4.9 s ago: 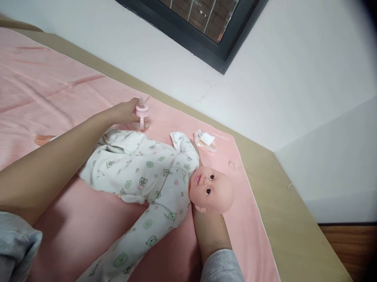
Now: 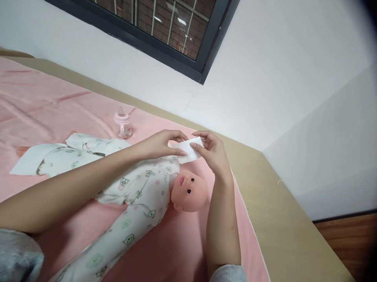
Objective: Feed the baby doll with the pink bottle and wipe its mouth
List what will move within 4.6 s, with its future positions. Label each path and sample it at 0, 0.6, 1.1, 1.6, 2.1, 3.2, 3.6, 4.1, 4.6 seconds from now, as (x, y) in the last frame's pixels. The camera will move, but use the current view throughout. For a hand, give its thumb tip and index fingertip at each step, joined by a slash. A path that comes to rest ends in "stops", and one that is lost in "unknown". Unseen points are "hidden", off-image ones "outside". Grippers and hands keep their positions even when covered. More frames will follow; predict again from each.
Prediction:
white wipe: (190, 150) (179, 156) (178, 152) (171, 145) (177, 183) (177, 183) (178, 178) (181, 173) (184, 171)
left hand: (188, 154)/(189, 144) (178, 161)/(176, 162) (184, 153)/(186, 151) (175, 146)/(174, 143) (175, 181)/(171, 184) (169, 176)/(168, 185) (171, 173)/(169, 181) (172, 169)/(179, 177) (172, 168)/(183, 177)
right hand: (192, 143)/(193, 135) (185, 142)/(188, 133) (180, 139)/(190, 121) (193, 138)/(201, 124) (193, 156)/(195, 153) stops

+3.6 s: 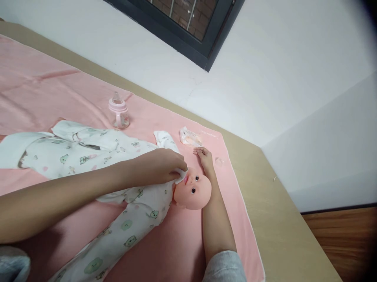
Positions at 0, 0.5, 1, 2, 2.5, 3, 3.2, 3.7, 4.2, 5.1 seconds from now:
white wipe: (181, 175) (184, 170) (187, 168) (189, 173) (190, 172) (189, 168) (185, 168) (184, 177) (185, 178) (183, 174)
left hand: (174, 170)/(173, 179) (176, 167)/(183, 175) (175, 165)/(187, 175) (176, 168)/(188, 182) (177, 169)/(188, 180) (178, 165)/(189, 175) (175, 165)/(187, 174) (172, 175)/(178, 186) (178, 179)/(171, 183) (176, 173)/(171, 178)

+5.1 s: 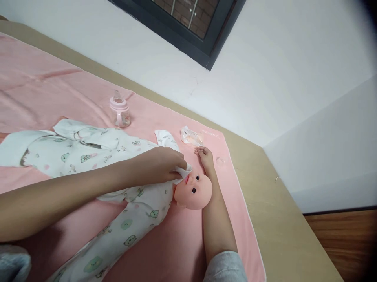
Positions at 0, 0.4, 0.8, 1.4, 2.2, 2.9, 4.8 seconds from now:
white wipe: (183, 173) (185, 170) (189, 167) (190, 167) (192, 172) (188, 158) (195, 136)
left hand: (176, 172)/(171, 178) (178, 170)/(177, 176) (178, 168)/(186, 177) (176, 166)/(187, 175) (177, 172)/(187, 181) (180, 160)/(187, 164) (119, 90)/(115, 78)
right hand: (199, 150)/(197, 149) (199, 150)/(197, 149) (199, 151)/(197, 149) (199, 151)/(197, 149) (198, 150)/(197, 149) (199, 150)/(197, 149) (196, 146)/(201, 136)

